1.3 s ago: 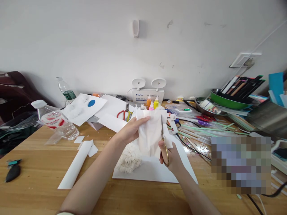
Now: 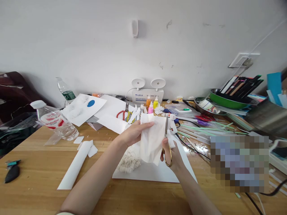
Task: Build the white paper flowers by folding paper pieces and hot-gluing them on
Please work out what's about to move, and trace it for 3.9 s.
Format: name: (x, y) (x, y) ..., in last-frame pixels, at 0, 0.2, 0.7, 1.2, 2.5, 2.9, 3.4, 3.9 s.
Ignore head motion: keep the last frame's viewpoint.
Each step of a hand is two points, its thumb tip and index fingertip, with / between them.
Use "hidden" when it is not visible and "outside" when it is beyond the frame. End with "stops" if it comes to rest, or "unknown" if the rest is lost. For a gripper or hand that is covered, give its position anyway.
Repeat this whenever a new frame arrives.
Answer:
white tissue sheet: (152, 138) (152, 138) (152, 137) (151, 138) (87, 144) (78, 141) (88, 139) (88, 139)
gold-handled scissors: (166, 143) (166, 142) (165, 141) (163, 149) (164, 142) (181, 157) (184, 157) (183, 154)
left hand: (155, 123)/(157, 124) (155, 123)/(157, 124) (154, 122)/(156, 123) (154, 122)/(160, 124) (92, 129)/(89, 128) (101, 133)/(102, 125) (135, 121)/(141, 121) (138, 119)/(139, 121)
right hand: (162, 138)/(161, 153) (161, 137)/(162, 152) (158, 137)/(164, 158) (159, 140)/(158, 156) (158, 141)/(160, 147) (182, 163)/(183, 161) (192, 167)/(192, 161) (194, 172)/(193, 167)

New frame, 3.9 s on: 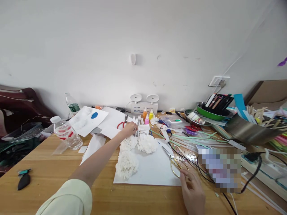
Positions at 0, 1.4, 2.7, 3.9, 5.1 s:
small white paper piece: (137, 127) (142, 151) stops
left hand: (136, 130)/(138, 131) (140, 150)/(142, 153) stops
right hand: (181, 175)/(181, 171) (144, 152)/(144, 153) (143, 154)/(143, 154) (144, 150)/(144, 151) (143, 153)/(142, 154)

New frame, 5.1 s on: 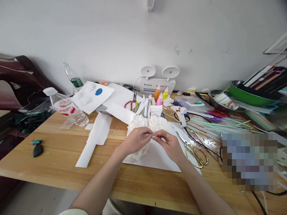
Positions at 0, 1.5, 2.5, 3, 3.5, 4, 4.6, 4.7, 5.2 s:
left hand: (152, 135)/(155, 137) (154, 135)/(155, 137) (153, 135)/(155, 136) (154, 135)/(157, 136) (153, 136)/(158, 130) (151, 133)/(153, 134) (153, 134)/(157, 136) (153, 135)/(157, 137) (155, 136)/(159, 134)
right hand: (155, 137)/(154, 138) (157, 135)/(154, 132) (156, 136)/(155, 138) (156, 135)/(156, 135) (156, 135)/(155, 132) (157, 135)/(156, 135) (156, 136)/(157, 135) (156, 136)/(157, 134) (158, 135)/(156, 131)

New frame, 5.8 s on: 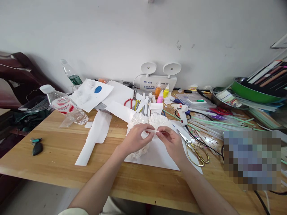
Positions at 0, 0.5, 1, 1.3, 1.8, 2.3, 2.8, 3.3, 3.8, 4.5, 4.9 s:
left hand: (153, 133)/(156, 130) (153, 132)/(156, 134) (154, 133)/(159, 135) (156, 133)/(160, 135) (156, 131)/(157, 134) (155, 130)/(156, 132) (156, 131)/(157, 132) (157, 132)/(161, 132) (157, 132)/(158, 125) (154, 129)/(155, 128) (157, 133)/(160, 130)

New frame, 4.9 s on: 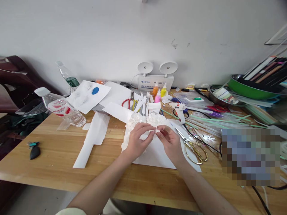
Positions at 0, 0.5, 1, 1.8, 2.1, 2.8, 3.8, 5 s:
small white paper piece: (157, 130) (158, 130) (158, 131) (158, 131) (158, 132) (155, 131) (141, 120) (146, 124)
white hot glue gun: (179, 109) (179, 109) (179, 109) (179, 109) (179, 109) (179, 109) (190, 117) (173, 130)
left hand: (154, 133)/(157, 130) (156, 133)/(159, 131) (157, 135)/(157, 130) (157, 135)/(156, 133) (156, 136)/(157, 133) (154, 132)/(154, 132) (139, 121)/(140, 121) (146, 124)/(146, 127)
right hand: (157, 132)/(158, 132) (158, 131)/(161, 127) (158, 132)/(158, 131) (160, 133)/(158, 128) (160, 134)/(158, 127) (159, 132)/(158, 131) (178, 121)/(178, 124) (165, 137)/(167, 144)

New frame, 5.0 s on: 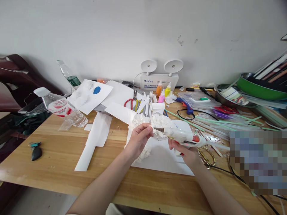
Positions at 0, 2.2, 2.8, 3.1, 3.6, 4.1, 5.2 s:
right hand: (172, 142)/(174, 148) (173, 142)/(180, 150) (173, 141)/(181, 150) (172, 141)/(180, 150) (173, 141)/(180, 149) (174, 141)/(180, 149) (173, 142)/(176, 148)

